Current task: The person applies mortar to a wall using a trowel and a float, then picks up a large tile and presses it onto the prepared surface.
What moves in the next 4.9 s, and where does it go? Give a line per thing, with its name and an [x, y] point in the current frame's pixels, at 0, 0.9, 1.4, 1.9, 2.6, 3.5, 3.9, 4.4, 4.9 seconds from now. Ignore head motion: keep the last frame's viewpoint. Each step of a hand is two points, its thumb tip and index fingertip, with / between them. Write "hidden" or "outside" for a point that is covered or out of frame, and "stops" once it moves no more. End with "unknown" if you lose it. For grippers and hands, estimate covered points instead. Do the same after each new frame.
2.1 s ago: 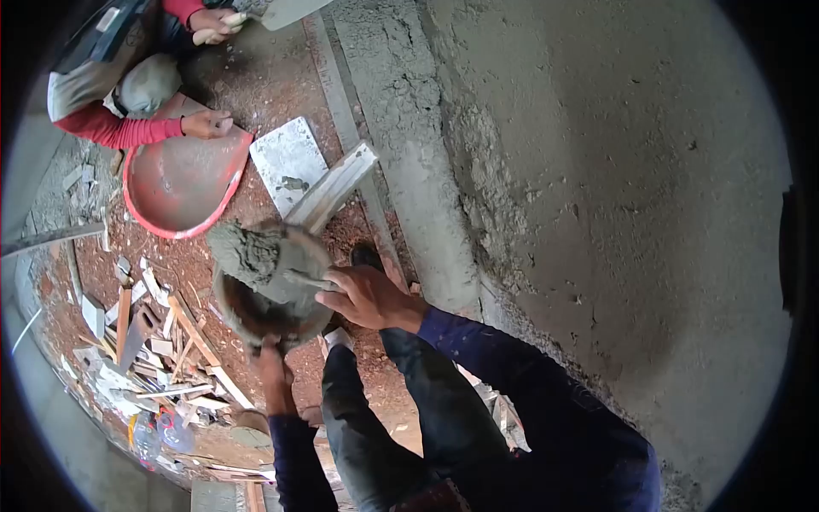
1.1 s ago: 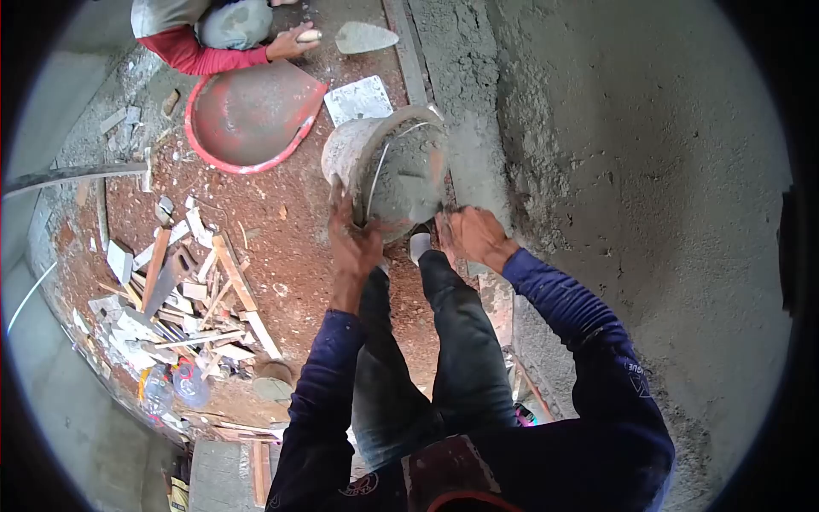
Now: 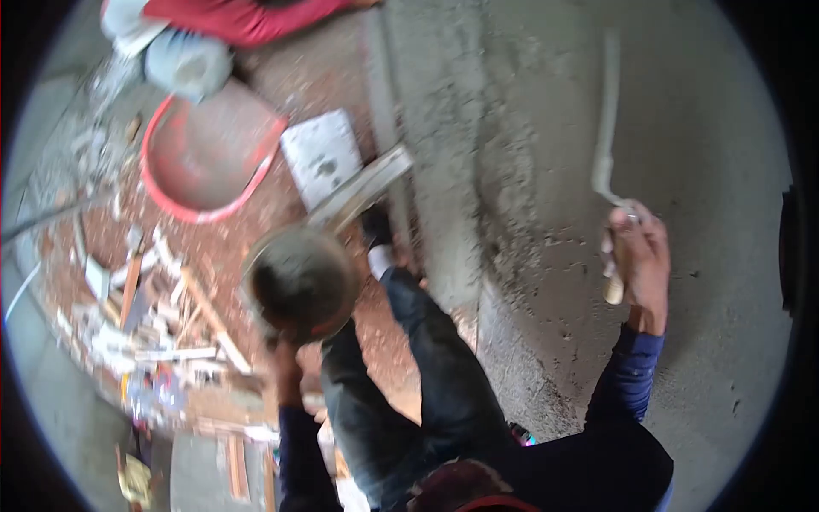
small gray mortar bucket: [301, 284] [302, 327] [311, 312] [320, 315] [324, 267] [259, 324] [317, 292] [392, 271] [197, 353]
pointed trowel with wooden handle: [605, 160] [462, 78] [364, 180] [407, 121] [347, 274] [445, 171] [489, 254] [392, 307] [200, 394]
left hand: [291, 345]/[281, 328] [297, 371]/[282, 356] [305, 362]/[287, 343] [311, 357]/[299, 346] [305, 314]/[281, 283] [254, 359]/[234, 344] [301, 334]/[281, 312] [335, 355]/[292, 298] [204, 411]/[183, 377]
right hand: [621, 208]/[609, 220] [468, 110]/[481, 111] [386, 205]/[390, 196] [399, 151]/[403, 152] [371, 326]/[373, 311] [460, 170]/[449, 175] [539, 306]/[546, 300] [438, 398]/[457, 376] [269, 506]/[290, 465]

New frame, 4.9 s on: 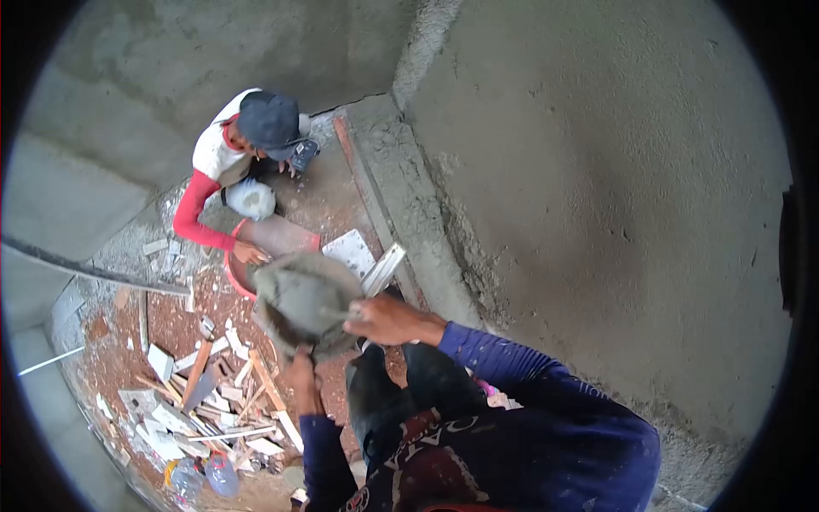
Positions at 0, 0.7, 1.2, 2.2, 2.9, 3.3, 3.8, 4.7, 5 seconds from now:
small gray mortar bucket: [308, 307] [317, 371] [309, 345] [293, 355] stops
pointed trowel with wooden handle: [316, 306] [438, 143] [306, 342] stops
long rectangular plastering float: [383, 271] [383, 271] [370, 284] [467, 93] [483, 88] [479, 105] [489, 138] [511, 93] [504, 204]
left hand: [305, 344]/[291, 334] [320, 398]/[314, 394] [299, 370]/[296, 365] [332, 310]/[322, 298] [325, 303]/[316, 292] [325, 302]/[315, 292] [322, 308]/[313, 297] [334, 362]/[333, 358] [346, 366]/[345, 362]
right hand: [349, 324]/[360, 318] [453, 144]/[454, 154] [348, 286]/[355, 286] [453, 105]/[457, 83] [458, 79]/[467, 71] [460, 100]/[467, 87] [476, 133]/[479, 136] [477, 79]/[479, 82] [488, 205]/[493, 192]

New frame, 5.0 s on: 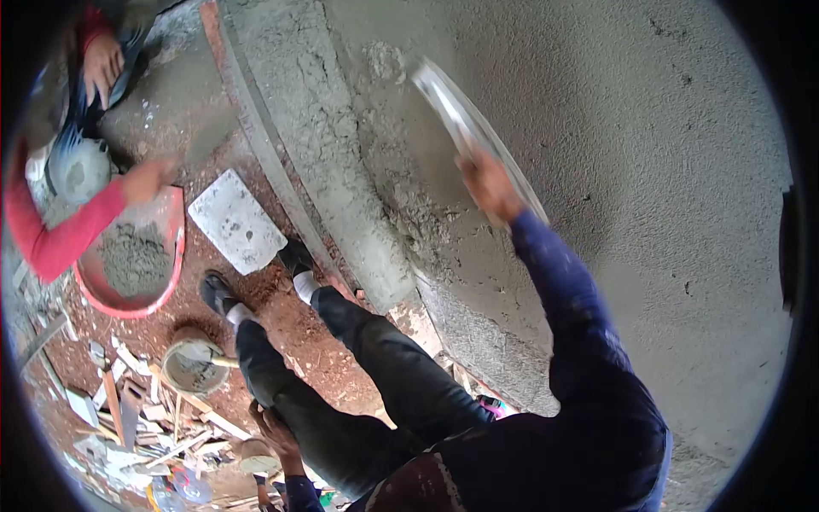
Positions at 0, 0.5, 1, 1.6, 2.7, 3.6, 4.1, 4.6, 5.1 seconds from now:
long rectangular plastering float: [479, 143] outside [444, 75] [425, 110] [473, 90] [399, 131] [543, 217] [421, 165] [535, 257]
left hand: [267, 409]/[263, 399] [314, 406]/[284, 394] [313, 395]/[287, 392] [309, 392]/[285, 391] [308, 391]/[289, 389] [309, 394]/[289, 392] [327, 406]/[306, 396] [347, 416]/[330, 407] [365, 409]/[346, 403]
right hand: [465, 152]/[470, 126] outside [431, 67]/[430, 50] [411, 103]/[414, 94] [473, 94]/[458, 79] [387, 128]/[394, 128] [550, 219]/[545, 193] [408, 160]/[405, 154] [529, 263]/[532, 235]

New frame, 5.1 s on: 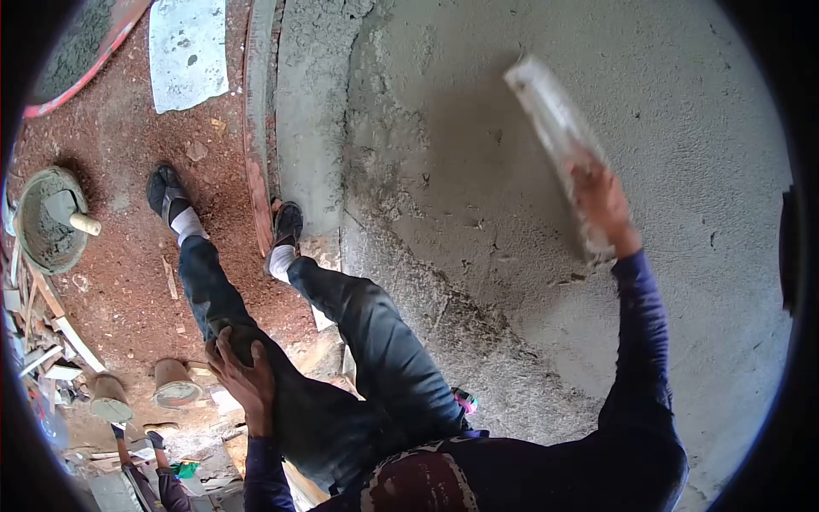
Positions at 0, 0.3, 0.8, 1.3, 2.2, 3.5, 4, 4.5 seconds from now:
long rectangular plastering float: [567, 159] [484, 107] [634, 205] [439, 177] [425, 61] [423, 80] [418, 195] [506, 224]
left hand: [253, 347]/[226, 329] [243, 353]/[218, 332] [217, 358]/[195, 334] [237, 369]/[216, 354] [231, 370]/[207, 356] [242, 370]/[222, 356] [251, 363]/[230, 352] [251, 362]/[229, 351]
right hand: [565, 158]/[565, 138] [482, 107]/[473, 94] [633, 209]/[638, 184] [422, 175]/[430, 157] [407, 56]/[414, 56] [408, 76]/[415, 70] [403, 198]/[409, 185] [502, 234]/[501, 211]

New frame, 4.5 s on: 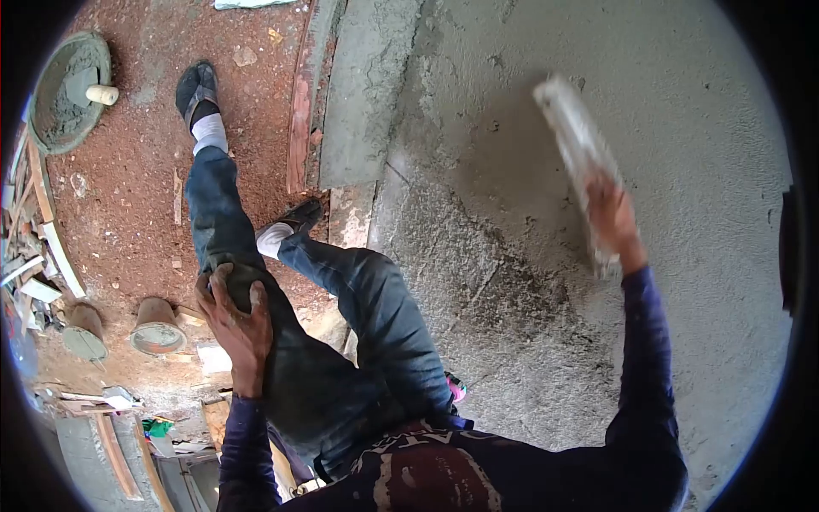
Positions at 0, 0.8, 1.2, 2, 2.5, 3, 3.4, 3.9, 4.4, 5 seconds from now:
long rectangular plastering float: [585, 173] [481, 194] [510, 156] [488, 207] [401, 257] [500, 210] [534, 209] [510, 129] [480, 139] [448, 135]
left hand: [254, 287]/[227, 265] [260, 296]/[236, 278] [257, 296]/[234, 279] [258, 301]/[234, 283] [404, 275]/[389, 262] [510, 222]/[466, 194] [544, 218]/[507, 193] [522, 124]/[496, 99] [487, 133]/[457, 120] [448, 125]/[430, 124]
right hand: [580, 182]/[579, 160] [468, 192]/[474, 183] [505, 152]/[507, 149] [477, 207]/[482, 202] [405, 309]/[422, 273] [422, 352]/[427, 340] [420, 356]/[421, 345] [426, 338]/[432, 328] [432, 330]/[438, 321] [430, 326]/[436, 318]

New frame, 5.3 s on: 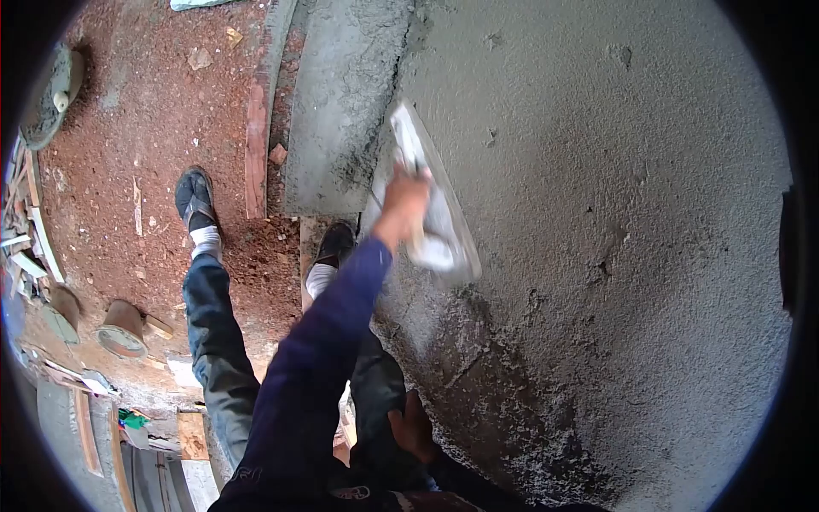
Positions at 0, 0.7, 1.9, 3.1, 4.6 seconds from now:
long rectangular plastering float: [429, 195] [435, 241] [454, 131] [559, 227] hidden
left hand: [427, 180]/[401, 172] [433, 215]/[398, 206] [456, 110]/[439, 113] [576, 236]/[524, 158] unknown
right hand: [393, 411]/[407, 394] [390, 407]/[404, 396] [388, 408]/[405, 397] [389, 407]/[408, 391] [378, 419]/[389, 402]

